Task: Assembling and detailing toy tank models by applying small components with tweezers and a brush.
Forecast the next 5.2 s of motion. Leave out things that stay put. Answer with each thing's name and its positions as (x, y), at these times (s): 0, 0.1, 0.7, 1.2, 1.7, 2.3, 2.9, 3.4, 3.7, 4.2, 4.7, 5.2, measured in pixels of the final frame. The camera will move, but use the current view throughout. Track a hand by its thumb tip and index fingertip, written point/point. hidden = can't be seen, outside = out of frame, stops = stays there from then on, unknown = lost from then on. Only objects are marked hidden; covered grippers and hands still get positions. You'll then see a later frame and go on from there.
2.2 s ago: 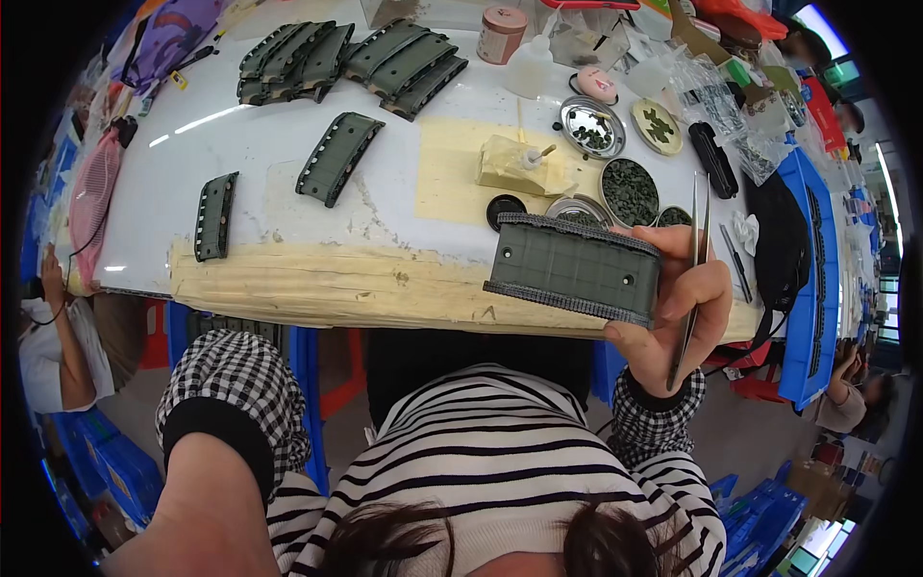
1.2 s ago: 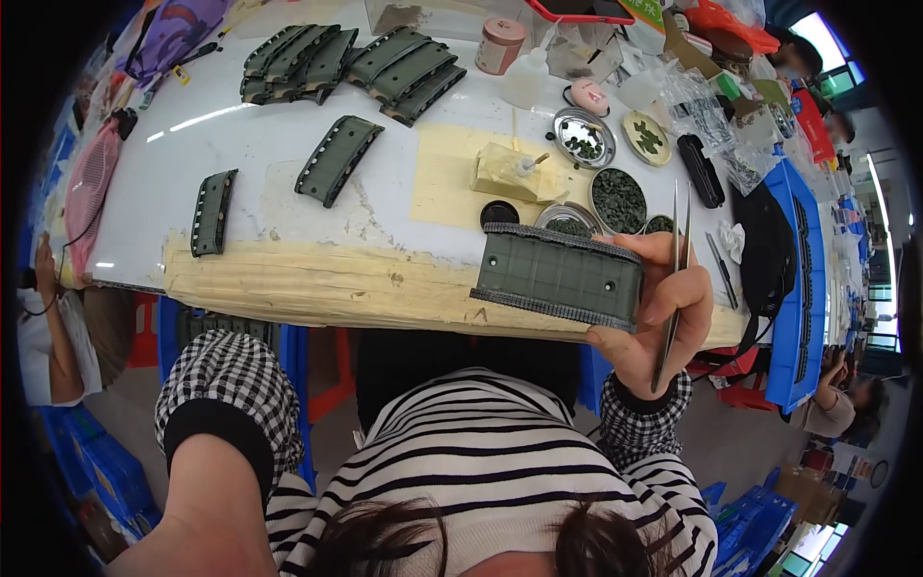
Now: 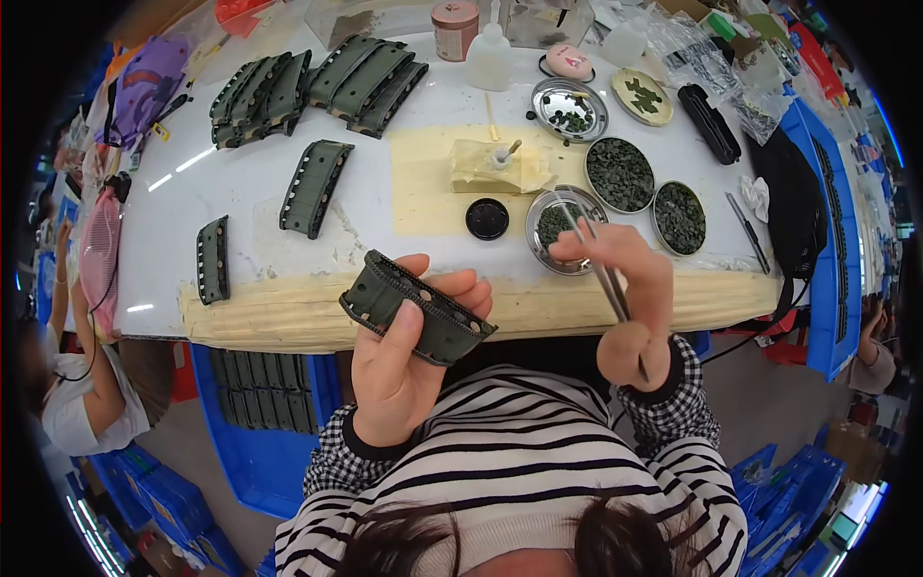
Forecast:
green camouflage toy tank hull: (417, 307) (418, 305) (430, 286) (431, 285) (434, 284) (438, 285) (444, 289) (485, 303) (484, 303) (468, 290) stops
metal tweezers: (606, 281) (619, 257) (617, 215) (621, 210) (621, 207) (623, 207) (613, 205) (590, 269) (576, 267) (572, 308) (567, 320) (569, 317)
left hand: (402, 309)/(420, 254) (408, 304)/(422, 254) (422, 276)/(427, 238) (422, 274)/(394, 219) (404, 268)/(435, 265) (408, 270)/(440, 275) (417, 273)/(446, 279) (447, 265)/(490, 284) (444, 262)/(478, 293) (438, 265)/(472, 279) (434, 263)/(473, 274) (435, 264)/(476, 272)
right hand: (571, 330)/(584, 255) (589, 265)/(598, 209) (572, 210)/(573, 207) (577, 206)/(576, 203) (580, 203)/(575, 201) (583, 201)/(577, 199) (572, 203)/(571, 198) (551, 269)/(525, 261) (533, 273)/(509, 263) (511, 318)/(497, 277) (499, 340)/(490, 282) (499, 330)/(489, 279)

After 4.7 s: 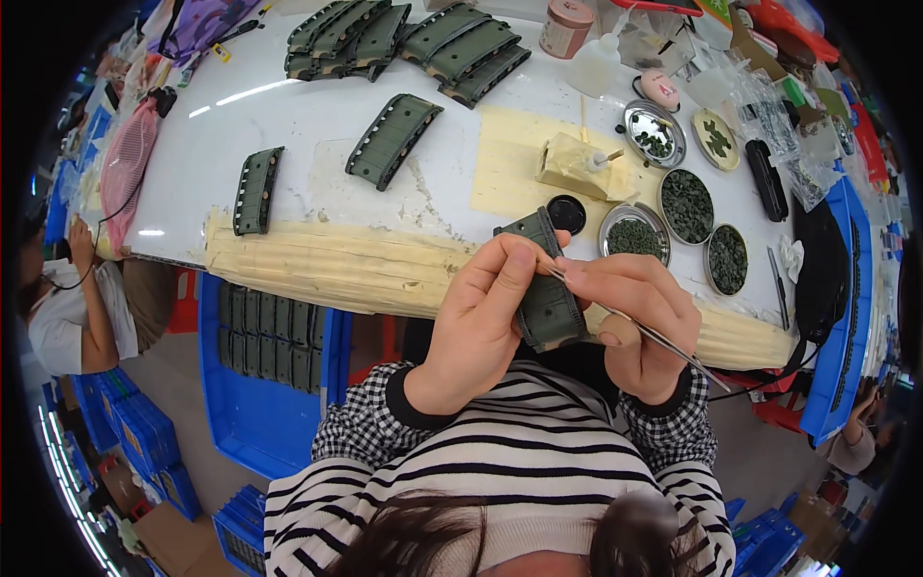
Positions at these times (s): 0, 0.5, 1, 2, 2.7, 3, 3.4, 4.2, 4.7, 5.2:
green camouflage toy tank hull: (541, 281) (541, 282) (539, 282) (475, 267) (462, 254) (473, 258) (473, 262) (476, 266) (482, 269) (484, 269)
metal tweezers: (639, 327) (639, 326) (636, 326) (644, 245) (670, 283) (656, 299) (650, 300) (644, 332) (631, 362) (630, 363)
left hand: (515, 245)/(548, 265) (514, 246)/(551, 264) (513, 247)/(548, 262) (464, 261)/(472, 208) (440, 239)/(468, 210) (455, 241)/(476, 210) (457, 242)/(479, 214) (458, 252)/(480, 216) (462, 259)/(484, 215) (463, 259)/(486, 215)
right hand: (568, 335)/(575, 276) (568, 325)/(573, 272) (566, 325)/(571, 273) (603, 226)/(597, 216) (643, 267)/(615, 247) (618, 291)/(586, 271) (609, 292)/(580, 273) (594, 313)/(575, 288) (579, 349)/(578, 312) (573, 355)/(580, 312)

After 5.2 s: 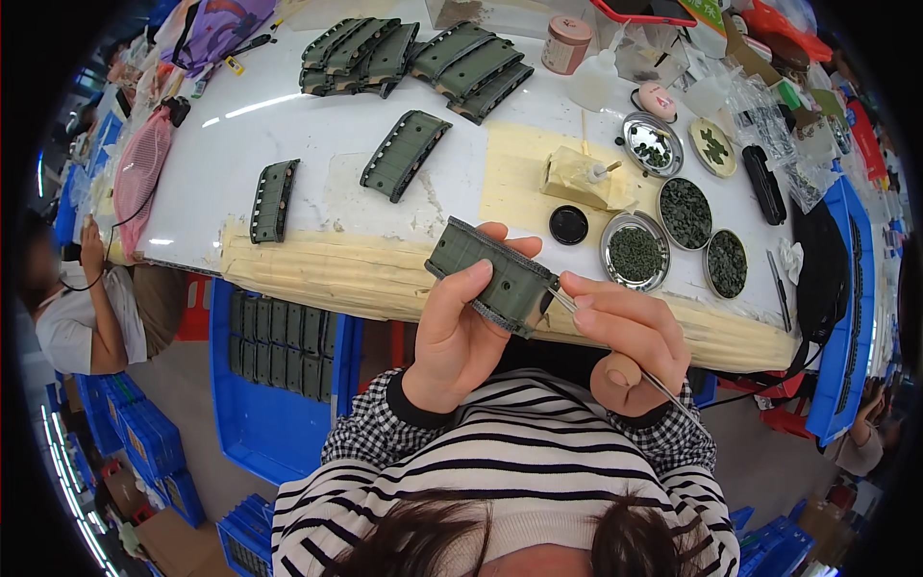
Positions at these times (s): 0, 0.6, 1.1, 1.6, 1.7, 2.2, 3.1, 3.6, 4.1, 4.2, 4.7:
green camouflage toy tank hull: (492, 276) (494, 277) (492, 273) (490, 269) (483, 268) (509, 270) (552, 282) (551, 282) (549, 284) (549, 285) (485, 255)
metal tweezers: (630, 361) (624, 367) (626, 368) (687, 338) (706, 284) (679, 246) (642, 339) (653, 315) (650, 312) (650, 312) (643, 248)
right hand: (577, 355)/(582, 312) (585, 347)/(580, 315) (587, 342)/(580, 315) (673, 324)/(644, 285) (681, 262)/(662, 249) (648, 231)/(648, 230) (578, 343)/(587, 289) (609, 307)/(594, 277) (603, 301)/(590, 275) (607, 301)/(591, 276) (609, 232)/(599, 227)

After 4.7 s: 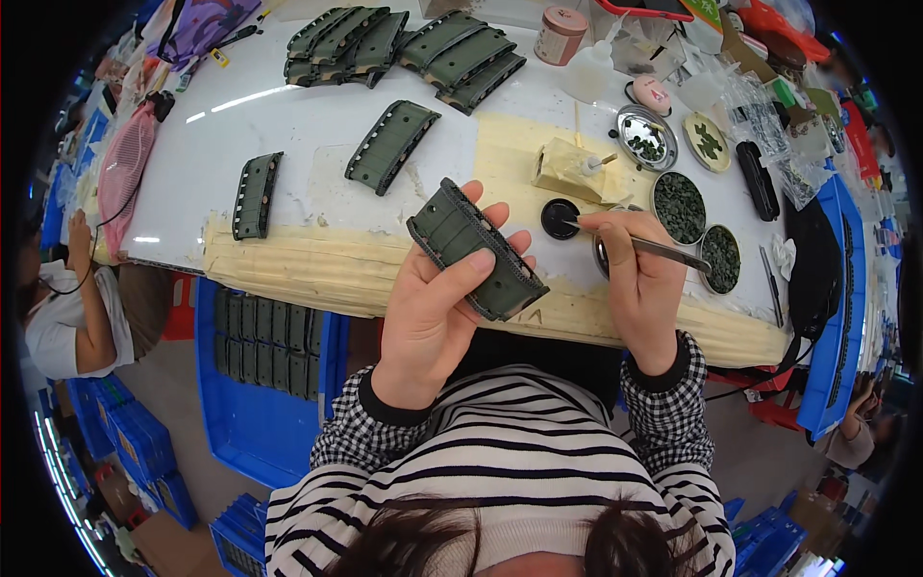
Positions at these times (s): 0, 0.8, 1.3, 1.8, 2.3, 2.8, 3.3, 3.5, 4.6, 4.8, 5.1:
green camouflage toy tank hull: (476, 251) (473, 252) (474, 252) (474, 253) (477, 254) (480, 256) (469, 237) (454, 212) (456, 200) (470, 199) (494, 225)
metal tweezers: (637, 244) (637, 330) (626, 333) (621, 341) (621, 353) (622, 359) (753, 390) hidden hidden hidden (707, 371)
left hand: (484, 256)/(462, 192) (460, 235)/(464, 203) (465, 234)/(464, 204) (465, 239)/(465, 205) (468, 240)/(462, 204) (465, 242)/(469, 206) (422, 218)/(463, 183) (378, 198)/(459, 172) (380, 186)/(469, 186) (399, 179)/(475, 184) (408, 197)/(487, 168)
right hand: (603, 227)/(592, 221) (598, 319)/(574, 301) (579, 320)/(559, 305) (564, 333)/(553, 306) (565, 339)/(554, 312) (565, 341)/(556, 315) (770, 431)/(743, 432) outside outside outside (784, 380)/(638, 366)

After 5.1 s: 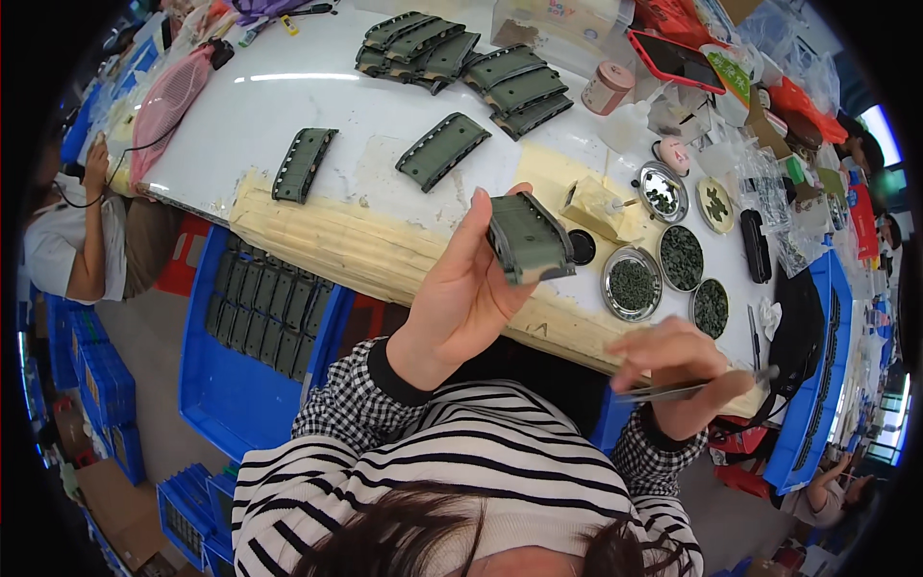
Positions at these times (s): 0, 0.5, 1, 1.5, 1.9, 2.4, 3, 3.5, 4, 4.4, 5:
green camouflage toy tank hull: (528, 238) (539, 259) (540, 263) (539, 264) (535, 267) (533, 222) (533, 211) (537, 217) (535, 272) (540, 293) (548, 307)
metal tweezers: (695, 385) (655, 380) (647, 376) (641, 374) (637, 374) (688, 359) (666, 357) (662, 352) (709, 266) (689, 253) (695, 257)
left hand: (460, 196)/(530, 189) (508, 236)/(526, 178) (511, 239)/(532, 186) (508, 241)/(530, 190) (505, 243)/(534, 196) (467, 191)/(548, 209) (480, 187)/(553, 206) (477, 194)/(552, 210) (517, 253)/(542, 221) (525, 292)/(537, 249) (525, 297)/(520, 272)
right hand: (762, 398)/(635, 377) (596, 363)/(624, 328) (590, 354)/(611, 325) (586, 349)/(603, 322) (584, 347)/(601, 323) (683, 362)/(665, 310) (655, 351)/(633, 309) (647, 346)/(623, 309) (706, 272)/(708, 253) (691, 258)/(691, 244) (690, 261)/(692, 243)

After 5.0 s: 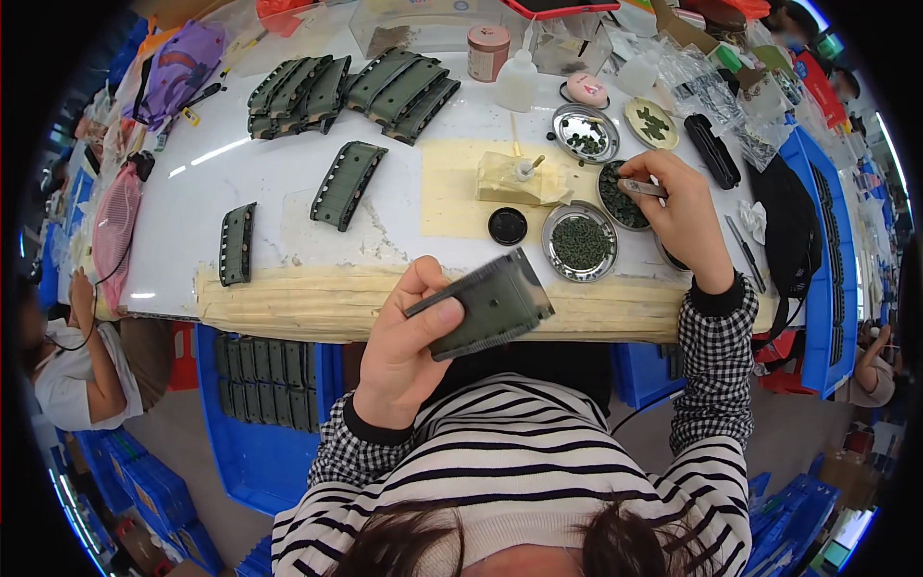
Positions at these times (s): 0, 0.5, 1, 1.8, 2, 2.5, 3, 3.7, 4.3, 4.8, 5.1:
green camouflage toy tank hull: (480, 304) (447, 289) (465, 292) (510, 308) (514, 308) (514, 306) (514, 310) (508, 307) (501, 305) (501, 305) (491, 301)
metal tweezers: (642, 188) (638, 191) (626, 191) (586, 347) (584, 350) (608, 362) (610, 363) (686, 245) (698, 243) (671, 307) (599, 327)
left hand: (450, 305)/(443, 280) (437, 295)/(458, 252) (466, 294)/(459, 245) (515, 333)/(506, 280) (517, 335)/(509, 283) (520, 333)/(510, 281) (520, 335)/(509, 286) (514, 327)/(506, 286) (511, 325)/(507, 271) (505, 304)/(509, 254) (492, 297)/(518, 289)
right hand: (638, 193)/(633, 174) (643, 195)/(638, 180) (636, 186)/(628, 172) (564, 282)/(561, 258) (564, 285)/(560, 259) (556, 300)/(553, 268) (556, 307)/(556, 271) (689, 248)/(679, 228) (694, 241)/(693, 228) (602, 271)/(597, 254) (520, 303)/(513, 282)

